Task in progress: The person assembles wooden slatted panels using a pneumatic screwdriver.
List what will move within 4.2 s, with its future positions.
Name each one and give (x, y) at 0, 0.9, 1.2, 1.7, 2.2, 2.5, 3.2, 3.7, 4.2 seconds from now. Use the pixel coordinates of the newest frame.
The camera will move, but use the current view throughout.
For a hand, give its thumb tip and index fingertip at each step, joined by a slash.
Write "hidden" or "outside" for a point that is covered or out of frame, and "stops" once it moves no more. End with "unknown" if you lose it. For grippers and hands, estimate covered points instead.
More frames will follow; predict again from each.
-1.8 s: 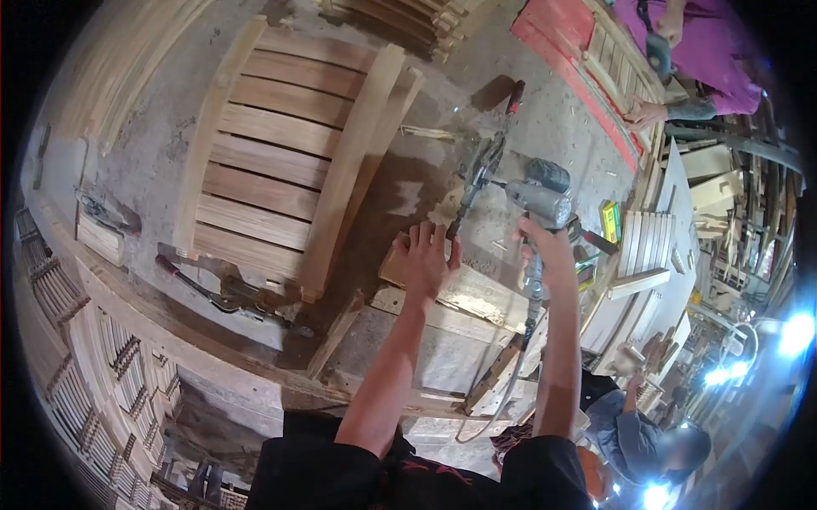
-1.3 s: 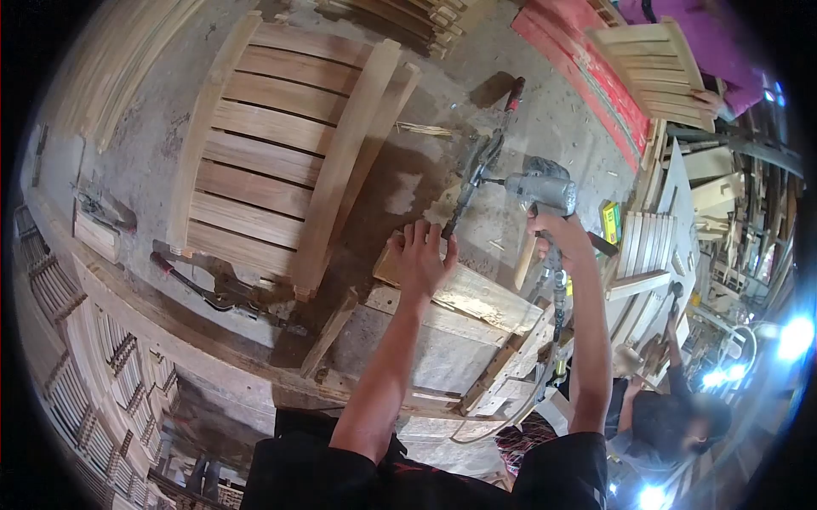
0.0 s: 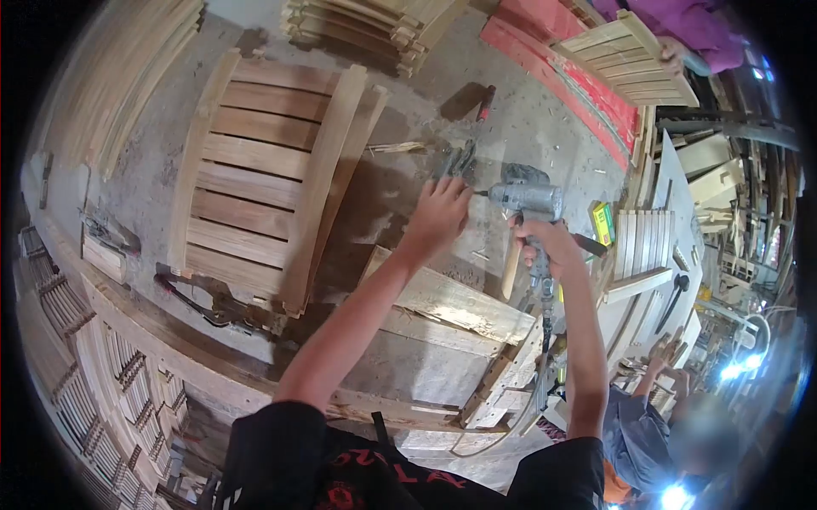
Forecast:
silver pneumatic screwdriver: (531, 201) (520, 208) (518, 208) (514, 196) (521, 198) (521, 200) (525, 198) (549, 209) (522, 216)
left hand: (460, 211)/(464, 199) (397, 265)/(402, 268) (409, 238)/(411, 231) (401, 227)/(405, 218) (462, 207)/(460, 193) (465, 204)/(461, 192) (468, 202)/(466, 189) (466, 186)/(460, 186) (404, 191)/(394, 197)
right hand: (520, 228)/(515, 224) (507, 236)/(506, 229) (505, 234)/(506, 232) (506, 225)/(512, 225) (513, 230)/(510, 224) (513, 231)/(510, 225) (516, 228)/(518, 226) (532, 239)/(529, 229) (506, 241)/(506, 236)

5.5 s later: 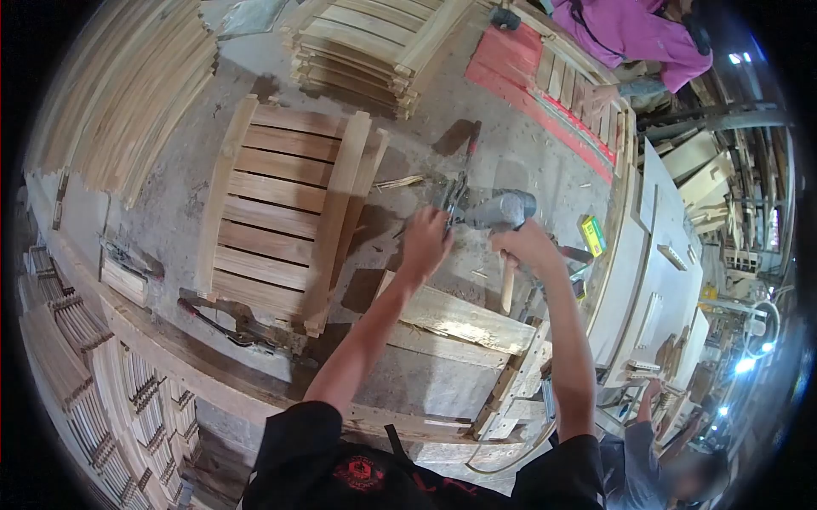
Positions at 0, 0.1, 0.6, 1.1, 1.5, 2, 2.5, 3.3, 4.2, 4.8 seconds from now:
silver pneumatic screwdriver: (499, 214) (493, 222) (529, 232) (481, 221) (476, 220) (460, 210) (456, 192) (469, 200) (462, 183) (458, 184)
left hand: (449, 230)/(446, 216) (462, 228)/(461, 213) (464, 221)/(466, 218) (400, 236)/(394, 229) (438, 268)/(426, 259) (436, 267)/(425, 261) (434, 267)/(424, 263) (433, 206)/(429, 203) (420, 252)/(415, 242) (421, 247)/(415, 240)
right hand: (495, 241)/(502, 246) (492, 245)/(497, 249) (514, 255)/(513, 247) (471, 245)/(471, 239) (466, 243)/(467, 238) (457, 230)/(467, 232) (451, 221)/(462, 225) (462, 229)/(463, 224) (460, 209)/(469, 214) (457, 209)/(465, 213)

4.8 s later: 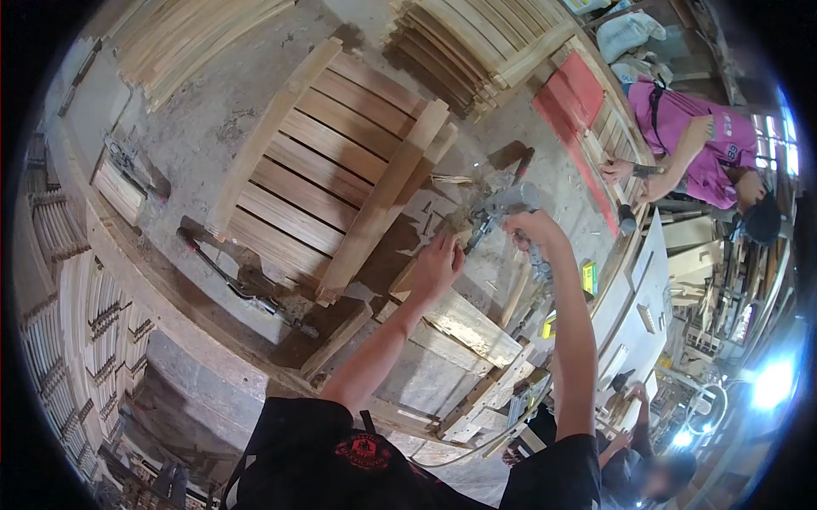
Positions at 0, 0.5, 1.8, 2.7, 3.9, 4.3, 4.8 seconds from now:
silver pneumatic screwdriver: (516, 203) (516, 203) (524, 211) (521, 213) (529, 222) (550, 220) (534, 205)
left hand: (458, 248)/(455, 239) (461, 247)/(455, 241) (468, 253)/(458, 243) (471, 257)/(458, 249) (467, 233)/(461, 228) (482, 211)/(481, 205) (466, 265)/(458, 246)
right hand: (508, 225)/(513, 230) (508, 228)/(509, 230) (512, 239)/(511, 236) (509, 239)/(511, 240) (515, 246)/(515, 241) (531, 242)/(532, 238) (517, 225)/(518, 221)

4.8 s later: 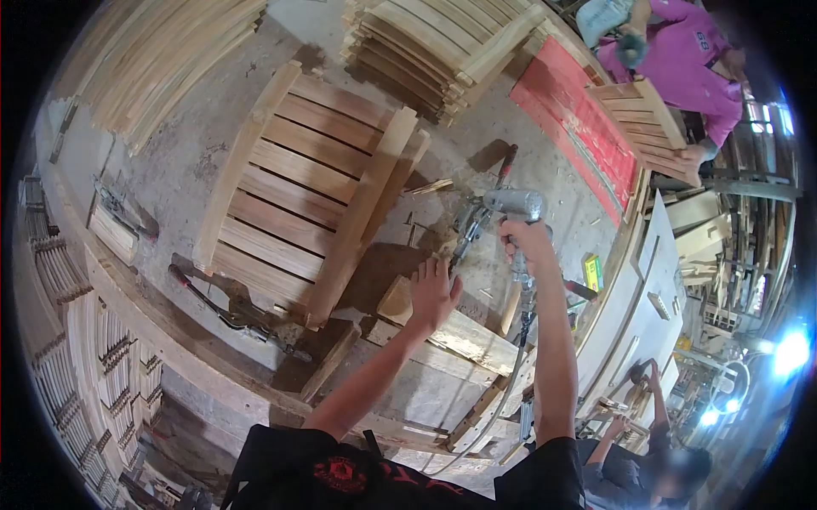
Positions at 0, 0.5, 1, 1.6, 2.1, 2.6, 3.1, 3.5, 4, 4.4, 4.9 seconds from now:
silver pneumatic screwdriver: (517, 205) (523, 209) (519, 213) (520, 210) (522, 202) (520, 219) (517, 221) (521, 224) (513, 212) (513, 222) (517, 215)

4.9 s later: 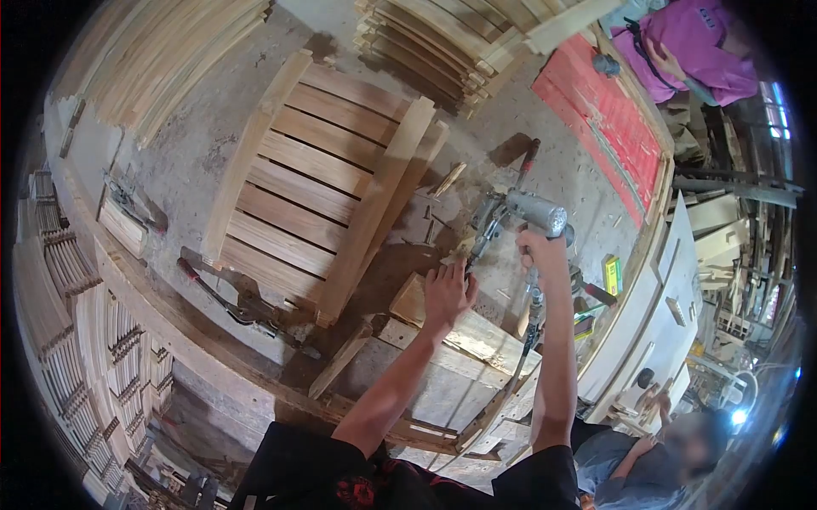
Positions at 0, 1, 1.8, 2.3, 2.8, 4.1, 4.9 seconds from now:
left hand: (471, 274)/(462, 256) (472, 259)/(466, 244) (460, 247)/(451, 225) (473, 272)/(468, 253) stops
right hand: (521, 237)/(523, 233) (538, 225)/(537, 222) (529, 234)/(528, 228) (523, 231)/(527, 236) (522, 237)/(522, 235) stops

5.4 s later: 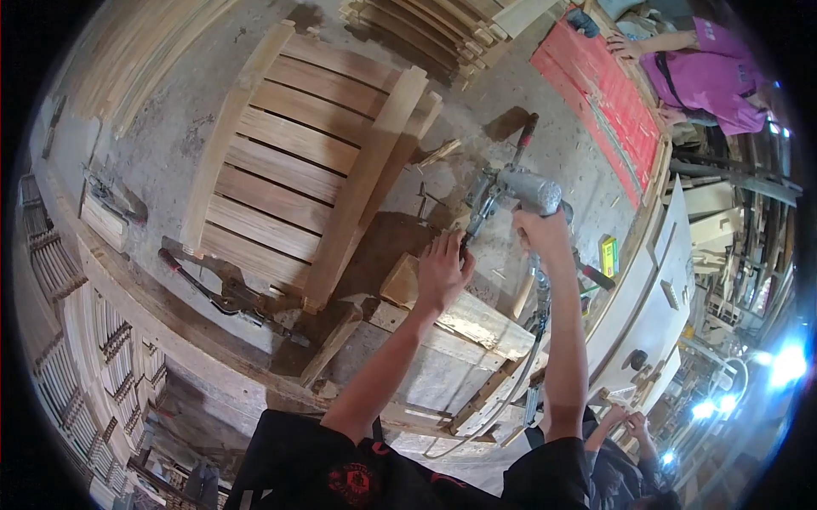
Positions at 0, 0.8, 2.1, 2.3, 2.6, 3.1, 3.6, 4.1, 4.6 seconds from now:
silver pneumatic screwdriver: (534, 194) (538, 203) (541, 197) (542, 198) (542, 198) (548, 208) (581, 230) (562, 238) (533, 247)
left hand: (467, 250)/(461, 232) (467, 250)/(461, 232) (467, 251)/(461, 233) (466, 251)/(461, 233) (467, 250)/(461, 232) (475, 224)/(470, 207) (492, 179)/(486, 179) (486, 179)/(480, 177) (488, 176)/(480, 170)
right hand: (519, 219)/(519, 214) (519, 229)/(520, 217) (525, 225)/(526, 218) (525, 225)/(527, 217) (525, 226)/(526, 220) (530, 236)/(531, 223) (559, 257)/(561, 241) (545, 258)/(545, 251) (525, 263)/(523, 264)

